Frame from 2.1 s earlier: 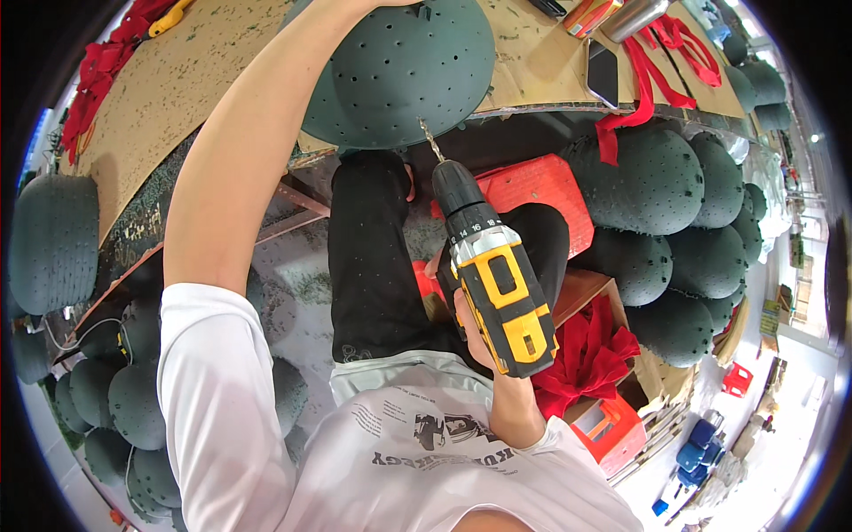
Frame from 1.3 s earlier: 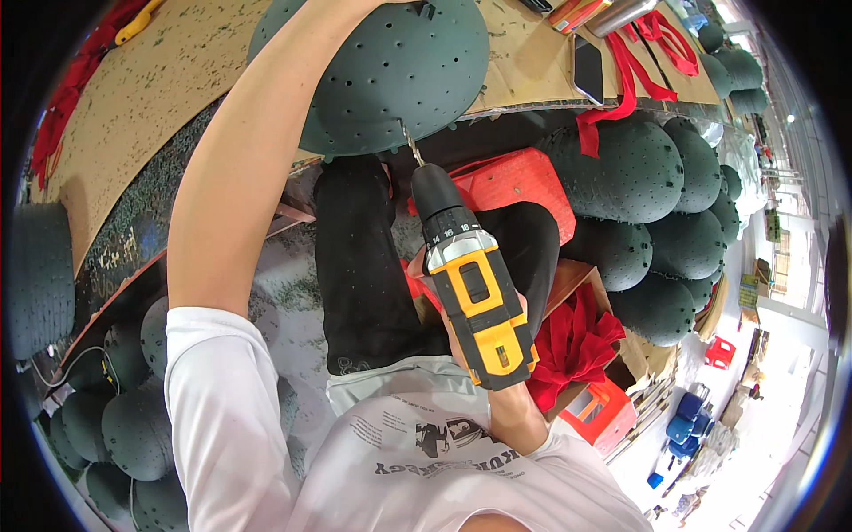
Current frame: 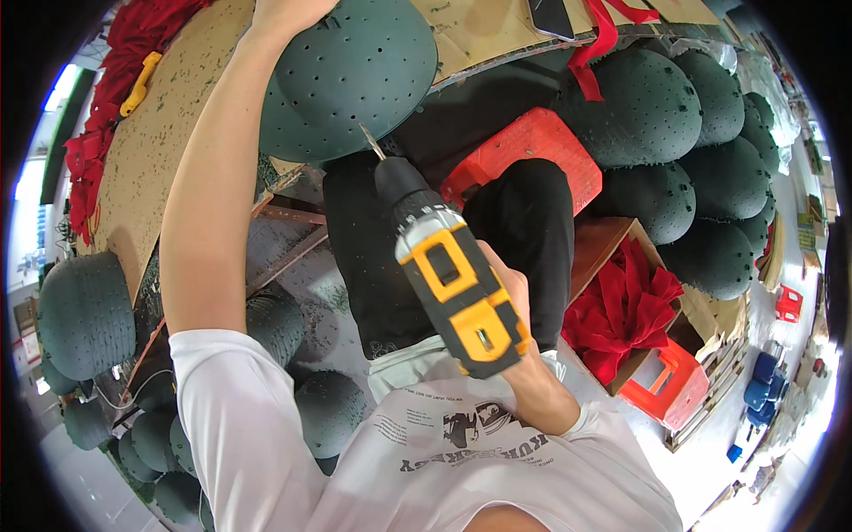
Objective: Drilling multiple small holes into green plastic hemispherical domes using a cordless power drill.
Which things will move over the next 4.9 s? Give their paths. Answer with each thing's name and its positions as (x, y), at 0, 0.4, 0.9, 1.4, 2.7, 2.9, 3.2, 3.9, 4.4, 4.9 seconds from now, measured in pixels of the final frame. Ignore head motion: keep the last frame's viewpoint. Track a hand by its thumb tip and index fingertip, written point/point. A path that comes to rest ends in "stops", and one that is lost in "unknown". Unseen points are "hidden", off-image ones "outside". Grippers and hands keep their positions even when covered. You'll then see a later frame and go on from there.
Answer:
yellow and black cordless drill: (445, 266) (526, 254) (535, 251) (499, 246) (424, 223) (398, 225) (393, 200) (403, 232) (467, 272) (504, 257)
green perforated plastic dome: (349, 77) (330, 72) (306, 58) (327, 65) (368, 63) (329, 70) (345, 64) (328, 63) (339, 67) (331, 68)
left hand: outside outside/(251, 9) outside outside outside outside outside outside outside outside/(250, 8)
right hand: (434, 298)/(454, 265) (496, 282)/(527, 224) (496, 285)/(517, 246) (471, 267)/(495, 214) (407, 253)/(451, 182) (379, 257)/(422, 184) (374, 224)/(413, 163) (381, 265)/(424, 201) (455, 309)/(481, 241) (482, 283)/(511, 227)

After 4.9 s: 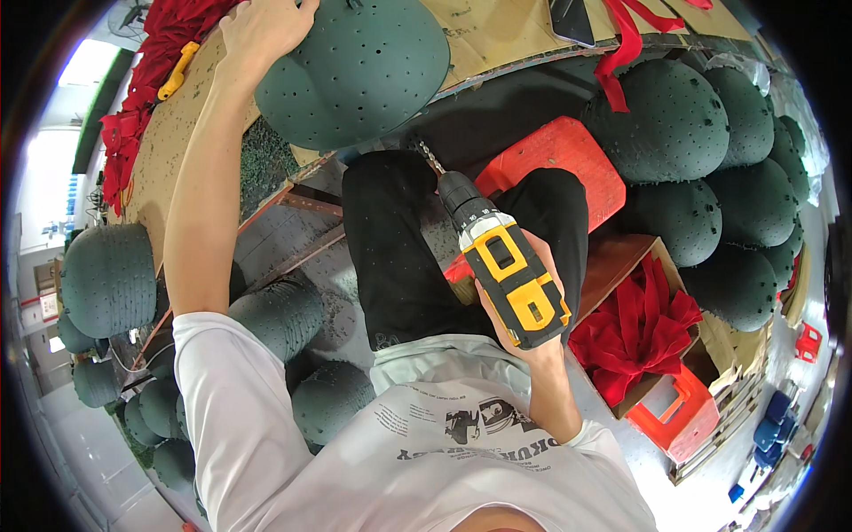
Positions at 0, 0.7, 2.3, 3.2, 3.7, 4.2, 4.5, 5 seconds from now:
yellow and black cordless drill: (503, 261) (500, 262) (471, 210) (417, 222) (404, 170) (419, 203) (532, 228) (576, 241)
green perforated plastic dome: (353, 69) (346, 60) (373, 71) (350, 74) (367, 62) (363, 63) (365, 64) (355, 61)
left hand: outside/(276, 11) outside outside outside outside outside outside outside
right hand: (480, 285)/(511, 231) (476, 286)/(508, 233) (443, 233)/(464, 178) (407, 248)/(437, 176) (392, 201)/(426, 139) (403, 246)/(447, 167) (490, 264)/(504, 221) (542, 264)/(549, 241)

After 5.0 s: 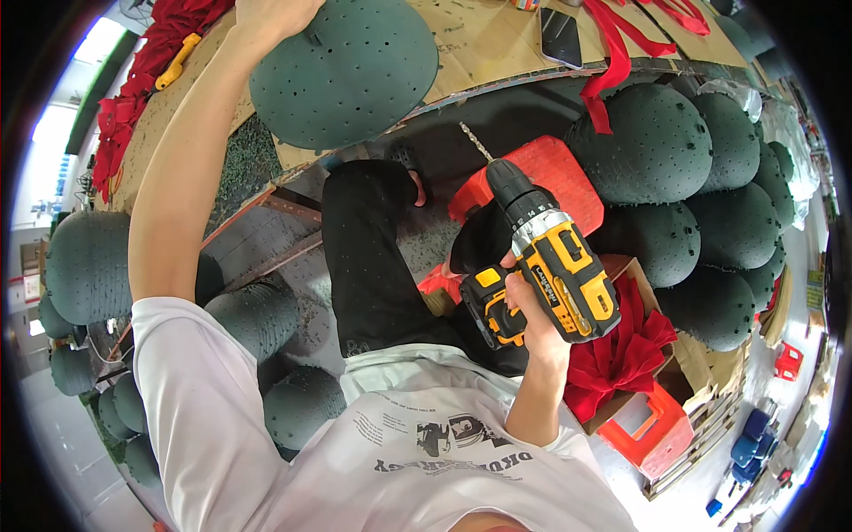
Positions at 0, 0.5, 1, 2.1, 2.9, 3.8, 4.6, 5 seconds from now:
yellow and black cordless drill: (546, 255) (535, 268) (484, 246) (396, 237) (369, 225) (491, 277) (418, 229) (406, 227)
green perforated plastic dome: (345, 69) (336, 54) (342, 71) (353, 85) (350, 74) (332, 54) (352, 76) (357, 83)
left hand: outside/(282, 1) outside outside outside outside outside outside outside
right hand: (511, 277)/(518, 254) (497, 291)/(505, 268) (450, 273)/(474, 225) (374, 250)/(410, 195) (358, 258)/(393, 195) (459, 300)/(505, 254) (397, 258)/(431, 195) (379, 256)/(413, 196)

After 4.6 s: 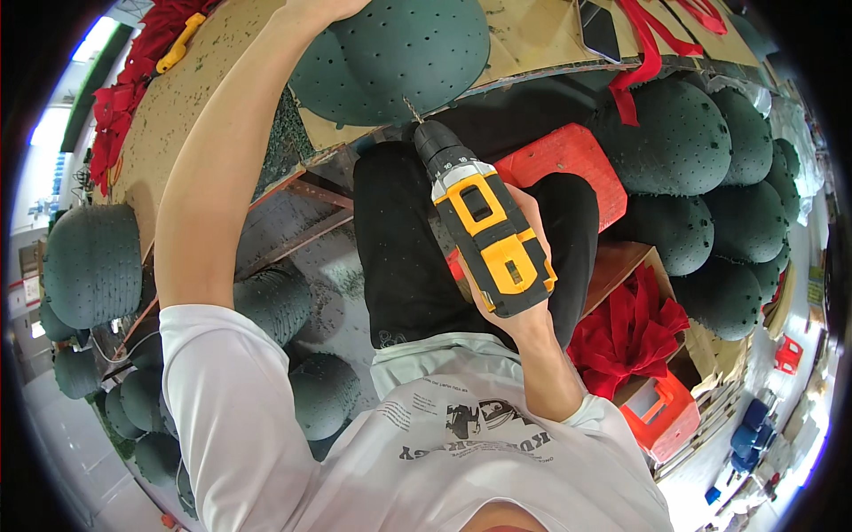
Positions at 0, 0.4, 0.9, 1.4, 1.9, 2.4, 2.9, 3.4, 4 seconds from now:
yellow and black cordless drill: (482, 219) (467, 217) (465, 223) (438, 191) (532, 265) (554, 283) (557, 274) (592, 226) (605, 218)
green perforated plastic dome: (391, 53) (395, 61) (399, 64) (402, 63) (392, 65) (384, 54) (389, 52) (264, 180) (251, 381)
left hand: outside outside outside outside outside outside outside (106, 124)/(105, 148) (206, 399)/(212, 415)
right hand: (456, 248)/(499, 185) (435, 246)/(476, 184) (429, 239)/(470, 190) (421, 222)/(445, 171) (490, 282)/(535, 241) (512, 297)/(560, 258) (516, 295)/(557, 250) (589, 232)/(577, 196) (612, 225)/(587, 189)

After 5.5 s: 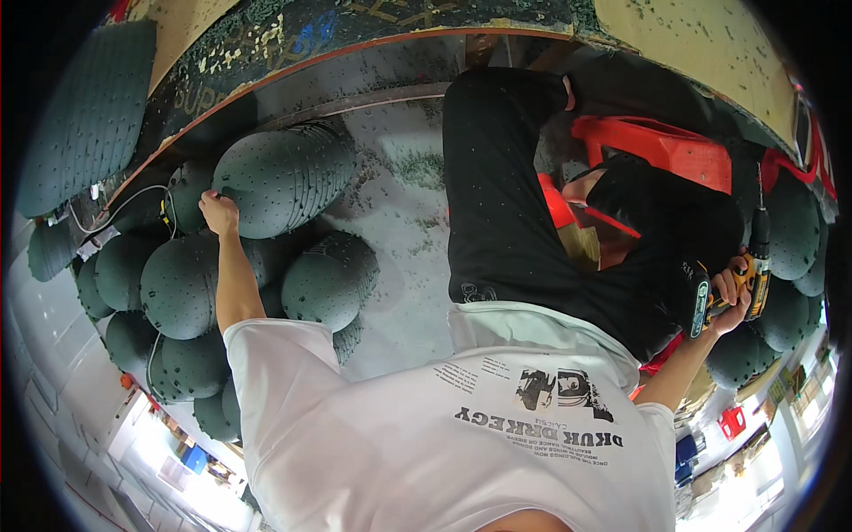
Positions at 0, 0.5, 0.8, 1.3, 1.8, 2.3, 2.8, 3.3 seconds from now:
yellow and black cordless drill: (739, 282) (738, 280) (735, 275) (734, 283) (731, 263) (732, 263) (730, 268) (815, 238)
left hand: (221, 196)/(211, 191) (222, 191)/(211, 188) (211, 198)/(200, 202) (213, 197)/(206, 194) (205, 198)/(198, 196) (210, 181)/(209, 181) (250, 163)/(244, 164) (221, 196)/(214, 197)
right hand: (745, 286)/(744, 256) (743, 284)/(742, 247) (741, 281)/(739, 242) (743, 288)/(741, 244) (730, 274)/(731, 240) (730, 271)/(732, 239) (729, 274)/(731, 243) (806, 219)/(805, 188)

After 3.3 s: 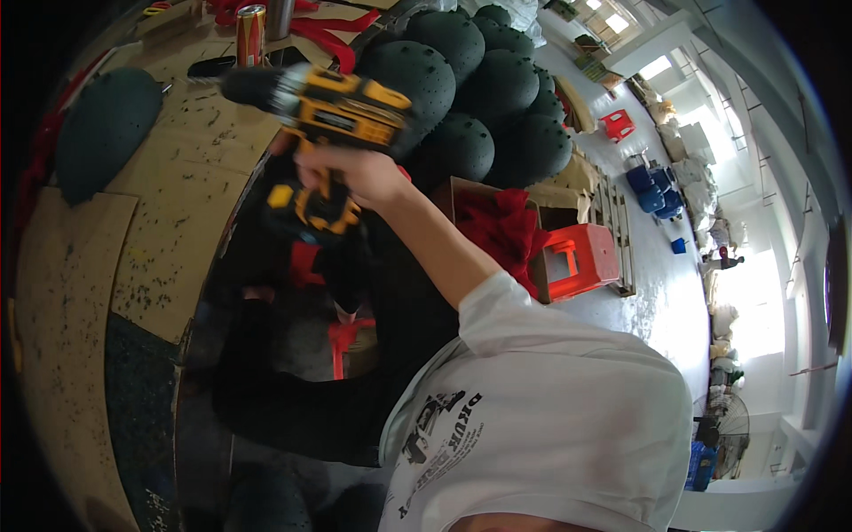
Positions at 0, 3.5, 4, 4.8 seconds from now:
yellow and black cordless drill: (326, 130) (197, 112) (178, 110) (176, 119)
left hand: outside (440, 101)/(336, 206) (262, 70)/(298, 211) (237, 385)/(211, 386)
right hand: (301, 158)/(279, 151) (185, 139)/(195, 131) (172, 144)/(182, 136) (182, 144)/(192, 123)

